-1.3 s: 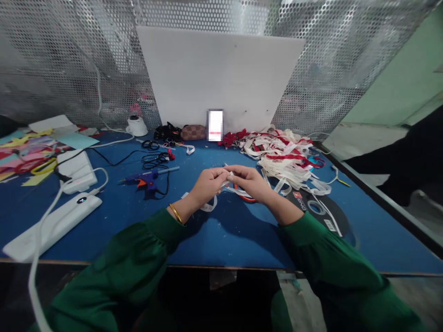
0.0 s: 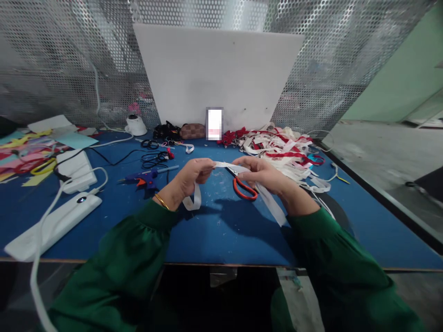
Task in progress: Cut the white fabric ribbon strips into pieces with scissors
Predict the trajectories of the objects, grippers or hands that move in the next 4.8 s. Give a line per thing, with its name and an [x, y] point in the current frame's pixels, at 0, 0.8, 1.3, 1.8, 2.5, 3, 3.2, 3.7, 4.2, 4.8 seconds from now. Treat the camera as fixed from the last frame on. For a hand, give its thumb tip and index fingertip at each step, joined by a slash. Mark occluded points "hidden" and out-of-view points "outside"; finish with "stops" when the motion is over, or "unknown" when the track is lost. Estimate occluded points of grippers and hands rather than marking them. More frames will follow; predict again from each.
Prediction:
white fabric ribbon strip: [223, 165] [220, 166] [232, 175] [230, 171] [227, 171] [231, 171] stops
left hand: [220, 164]/[207, 171] [205, 172]/[203, 180] [232, 174]/[234, 175] [230, 169]/[226, 177] [231, 169]/[225, 176] [235, 174]/[232, 177] [232, 173]/[232, 176] [229, 171]/[231, 174] [233, 171]/[232, 177] [220, 178]/[220, 181]
right hand: [237, 177]/[234, 170] [258, 162]/[261, 166] [229, 179]/[231, 182] [240, 163]/[237, 161] [234, 171]/[235, 171] [236, 166]/[237, 169] [236, 167]/[238, 169] [234, 168]/[240, 157] [234, 168]/[236, 169] [274, 142]/[276, 144]

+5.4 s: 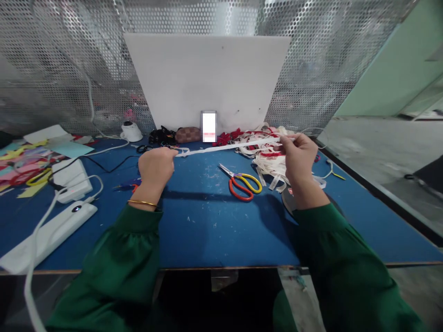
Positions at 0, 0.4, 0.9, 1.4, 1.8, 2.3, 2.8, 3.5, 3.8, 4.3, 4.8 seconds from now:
white fabric ribbon strip: [218, 148] [215, 174] [225, 171] [227, 168] [227, 168] [229, 169] [224, 177] [226, 176] [225, 172] [228, 170] [229, 169]
left hand: [171, 159]/[179, 157] [204, 182]/[202, 167] [223, 167]/[223, 169] [230, 176]/[219, 175] [224, 169]/[216, 175] [226, 173]/[224, 177] [224, 172]/[223, 178] [227, 171]/[229, 182] [222, 170]/[220, 169] [229, 176]/[220, 177] [226, 173]/[215, 179]
right hand: [281, 135]/[284, 139] [258, 146]/[261, 150] [243, 160]/[243, 162] [243, 159]/[245, 162] [242, 160]/[244, 163] [241, 159]/[243, 162] [223, 177]/[228, 179] [227, 172]/[229, 174] [240, 160]/[242, 163] stops

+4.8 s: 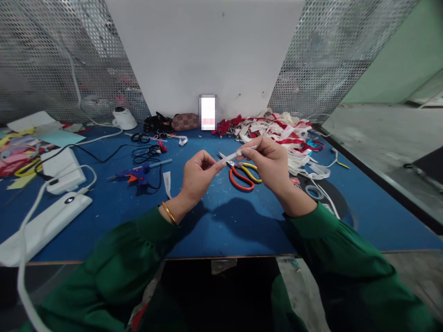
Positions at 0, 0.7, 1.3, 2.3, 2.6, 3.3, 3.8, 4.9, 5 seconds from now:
white fabric ribbon strip: [229, 158] [224, 166] [226, 164] [232, 154] [231, 155] [233, 155] [224, 164] [232, 157] [232, 157]
left hand: [226, 162]/[214, 168] [224, 161]/[220, 165] [228, 163]/[228, 167] [226, 160]/[220, 162] [229, 163]/[219, 166] [226, 161]/[223, 165] [227, 160]/[224, 166] [233, 169]/[220, 167] [228, 163]/[218, 168]
right hand: [242, 149]/[244, 151] [224, 166]/[229, 169] [226, 163]/[232, 163] [245, 144]/[248, 147] [244, 145]/[247, 148] [243, 145]/[247, 148] [225, 164]/[229, 165] [242, 147]/[243, 151] [241, 148]/[242, 152]

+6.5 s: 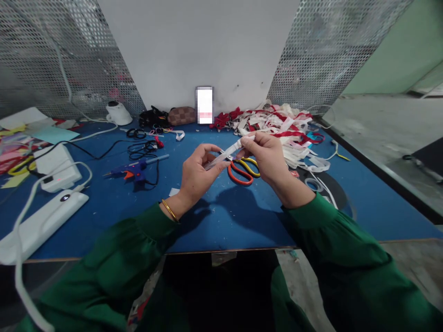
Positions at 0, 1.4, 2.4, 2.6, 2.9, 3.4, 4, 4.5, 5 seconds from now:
white fabric ribbon strip: [228, 152] [232, 150] [225, 157] [225, 158] [227, 151] [229, 150] [226, 157] stops
left hand: [229, 163]/[222, 154] [224, 157]/[223, 160] [225, 155]/[227, 158] [224, 153]/[227, 157] [220, 155]/[218, 154] [225, 155]/[215, 162] [222, 155]/[218, 160] [226, 156]/[222, 160] [224, 157]/[227, 161]
right hand: [238, 137]/[242, 145] [240, 139]/[242, 145] [224, 156]/[225, 151] [227, 153]/[231, 156] [235, 143]/[239, 146] [237, 141]/[240, 145] [227, 151]/[231, 156] [223, 156]/[229, 157] [224, 155]/[224, 154]

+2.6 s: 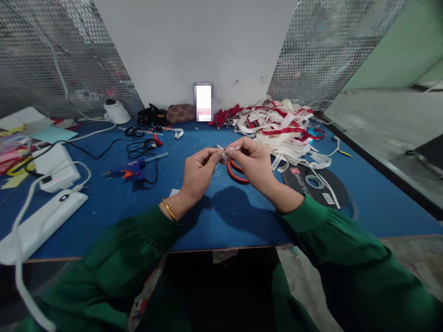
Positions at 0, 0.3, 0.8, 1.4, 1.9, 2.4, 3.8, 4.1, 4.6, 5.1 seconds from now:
white fabric ribbon strip: [224, 156] [226, 149] [228, 147] [225, 154] [221, 157] [223, 156] [230, 146] [231, 145] [230, 147] [221, 157]
left hand: [223, 150]/[226, 155] [219, 152]/[217, 152] [224, 152]/[214, 160] [221, 153]/[217, 158] [225, 153]/[221, 158] [223, 154]/[226, 158] [227, 156]/[216, 162] [224, 154]/[214, 162] [220, 154]/[217, 158] [226, 154]/[221, 158]
right hand: [226, 150]/[230, 153] [234, 140]/[238, 143] [236, 138]/[239, 143] [226, 149]/[230, 154] [222, 154]/[228, 155] [223, 153]/[223, 152] [237, 134]/[242, 140] [239, 134]/[244, 139] [235, 138]/[240, 143] [223, 153]/[228, 155]

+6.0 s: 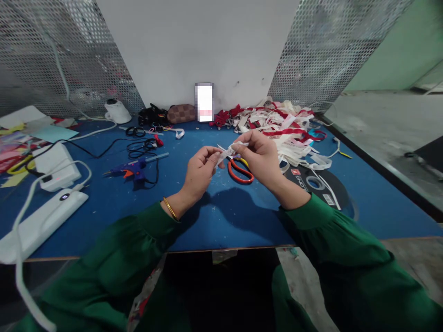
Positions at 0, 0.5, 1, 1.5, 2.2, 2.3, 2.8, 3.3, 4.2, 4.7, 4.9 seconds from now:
left hand: [222, 152]/[222, 155] [230, 157]/[218, 161] [223, 154]/[216, 157] [227, 155]/[222, 161] [226, 156]/[227, 159] [227, 157]/[227, 159] [234, 162]/[220, 154] [225, 153]/[217, 158] [227, 158]/[228, 156] [224, 151]/[223, 154] [228, 154]/[221, 153]
right hand: [233, 146]/[238, 148] [238, 139]/[244, 139] [237, 139]/[244, 140] [225, 152]/[231, 154] [226, 151]/[231, 153] [225, 153]/[230, 153] [236, 142]/[245, 141] [236, 141]/[245, 141] [227, 151]/[233, 151] [229, 149]/[237, 150] [232, 145]/[241, 146]

